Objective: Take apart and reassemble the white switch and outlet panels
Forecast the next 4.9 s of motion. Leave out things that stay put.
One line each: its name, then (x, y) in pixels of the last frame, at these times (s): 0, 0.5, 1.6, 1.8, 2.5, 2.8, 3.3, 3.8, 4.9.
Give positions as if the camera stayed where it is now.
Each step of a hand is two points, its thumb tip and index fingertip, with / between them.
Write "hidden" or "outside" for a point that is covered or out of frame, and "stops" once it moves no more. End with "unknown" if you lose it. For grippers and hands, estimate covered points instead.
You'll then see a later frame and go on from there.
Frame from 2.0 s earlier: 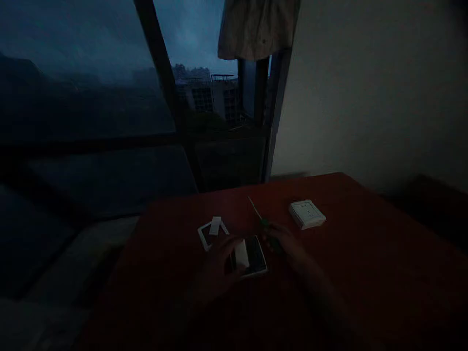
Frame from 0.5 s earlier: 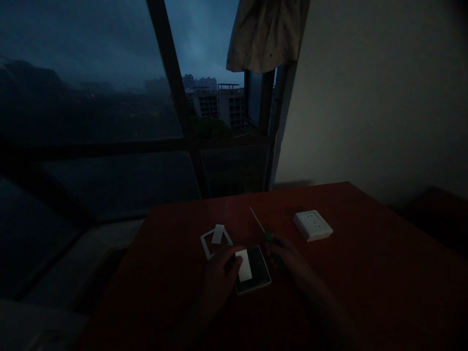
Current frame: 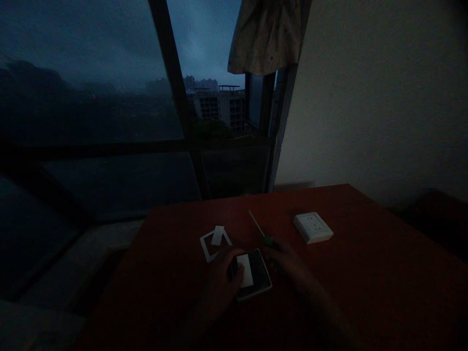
green-handled screwdriver: (266, 239) (260, 245) (260, 246) (260, 246) (258, 246) (257, 246) (258, 247) (260, 245) (270, 239)
white switch rocker: (218, 236) (218, 236) (218, 236) (218, 236) (218, 236) (218, 236) (218, 236) (218, 236) (243, 247)
left hand: (241, 266)/(246, 254) (246, 268)/(245, 257) (244, 272)/(246, 255) (243, 270)/(245, 257) (242, 263)/(246, 254) (242, 263)/(246, 255) (241, 259)/(246, 252) (239, 265)/(237, 245) (240, 245)/(241, 241)
right hand: (263, 248)/(263, 247) (258, 257)/(260, 254) (258, 257)/(259, 256) (258, 256)/(259, 256) (251, 258)/(258, 256) (252, 258)/(258, 255) (255, 255)/(258, 256) (257, 253)/(259, 253) (263, 246)/(264, 252)

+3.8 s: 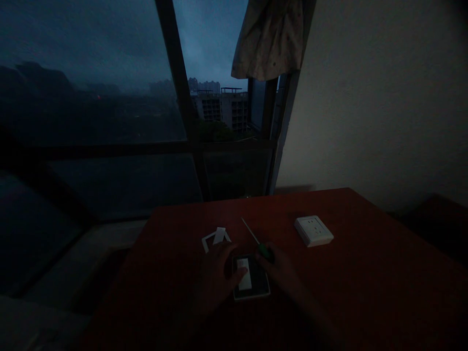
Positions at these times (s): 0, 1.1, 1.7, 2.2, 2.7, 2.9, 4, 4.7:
green-handled screwdriver: (261, 247) (271, 241) (262, 249) (260, 252) (258, 253) (257, 254) (262, 248) (271, 240)
white switch rocker: (219, 236) (244, 249) (258, 268) (258, 272) stops
left hand: (240, 266)/(238, 247) (241, 246)/(242, 243) (249, 271)/(249, 253) (253, 275)/(249, 255) (254, 274)/(252, 256) (254, 273)/(253, 256) (252, 277)/(251, 257) (227, 251)/(223, 233)
right hand: (258, 255)/(260, 254) (264, 248)/(265, 254) (257, 261)/(257, 261) (256, 264)/(255, 263) (256, 264)/(258, 263) (256, 267)/(257, 263) (257, 263)/(257, 258) (267, 247)/(267, 253)

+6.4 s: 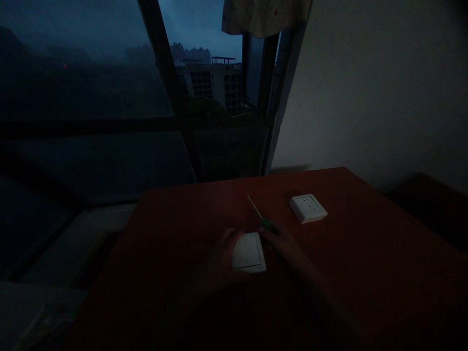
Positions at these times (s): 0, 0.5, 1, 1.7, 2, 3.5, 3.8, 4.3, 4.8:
green-handled screwdriver: (264, 221) (257, 227) (257, 227) (266, 221) (299, 232) (308, 224) stops
white switch panel body: (248, 253) (247, 254) (248, 254) (250, 250) (267, 227) (284, 213) stops
left hand: (249, 280)/(247, 232) (249, 281)/(245, 233) (250, 281)/(245, 233) (251, 273)/(244, 231) (270, 244)/(261, 216) (246, 250)/(249, 235) (248, 250)/(252, 237) (239, 236)/(244, 234) (242, 240)/(245, 237)
right hand: (260, 228)/(259, 231) (255, 236)/(257, 238) (255, 237)/(255, 237) (264, 226)/(263, 228) (299, 239)/(294, 234) (315, 229)/(305, 221) (303, 235)/(293, 225) (231, 225)/(232, 239) (234, 231)/(236, 245)

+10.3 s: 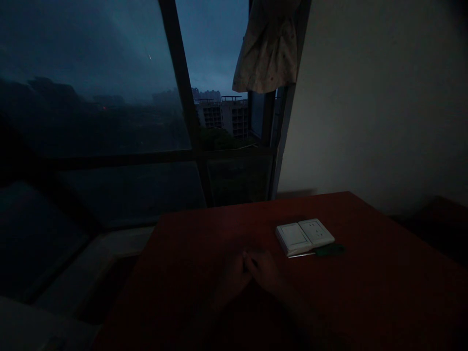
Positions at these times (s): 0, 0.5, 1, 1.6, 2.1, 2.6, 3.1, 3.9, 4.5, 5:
right hand: (243, 255)/(244, 269) (244, 255)/(244, 269) (244, 255)/(244, 269) (244, 256)/(243, 269) (244, 256)/(243, 269) (243, 256)/(243, 269) (243, 255)/(243, 268) (244, 255)/(243, 269) (243, 256)/(242, 269) (265, 259)/(260, 263)

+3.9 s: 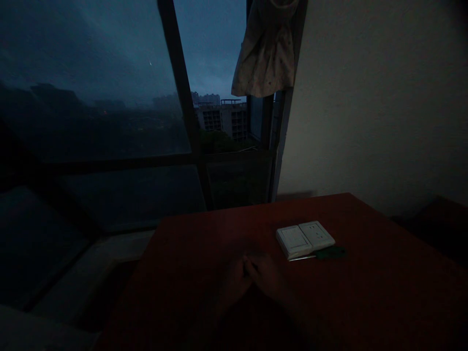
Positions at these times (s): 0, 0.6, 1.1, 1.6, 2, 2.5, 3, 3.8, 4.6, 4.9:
green-handled screwdriver: (317, 255) (317, 255) (317, 255) (317, 255) (317, 254) (317, 255) (324, 266) hidden (299, 238) (281, 244)
white switch panel body: (293, 242) (293, 242) (293, 242) (293, 242) (293, 242) (293, 242) (293, 242) (294, 240) (262, 251) (241, 261)
white outlet panel: (317, 235) (317, 235) (317, 235) (317, 235) (317, 235) (317, 235) (317, 235) hidden (286, 248) (267, 254)
left hand: (253, 269)/(256, 265) (253, 269)/(257, 265) (257, 269)/(260, 265) (257, 268)/(259, 265) (254, 267)/(255, 270) (253, 264)/(254, 268) (253, 268)/(255, 270) (300, 259)/(281, 225) (262, 269)/(256, 237) (242, 278)/(238, 245)
right hand: (245, 259)/(244, 273) (244, 259)/(243, 272) (266, 262)/(261, 267) (335, 268)/(328, 257) (329, 264)/(320, 255) (331, 264)/(319, 251) (338, 271)/(326, 263) unknown

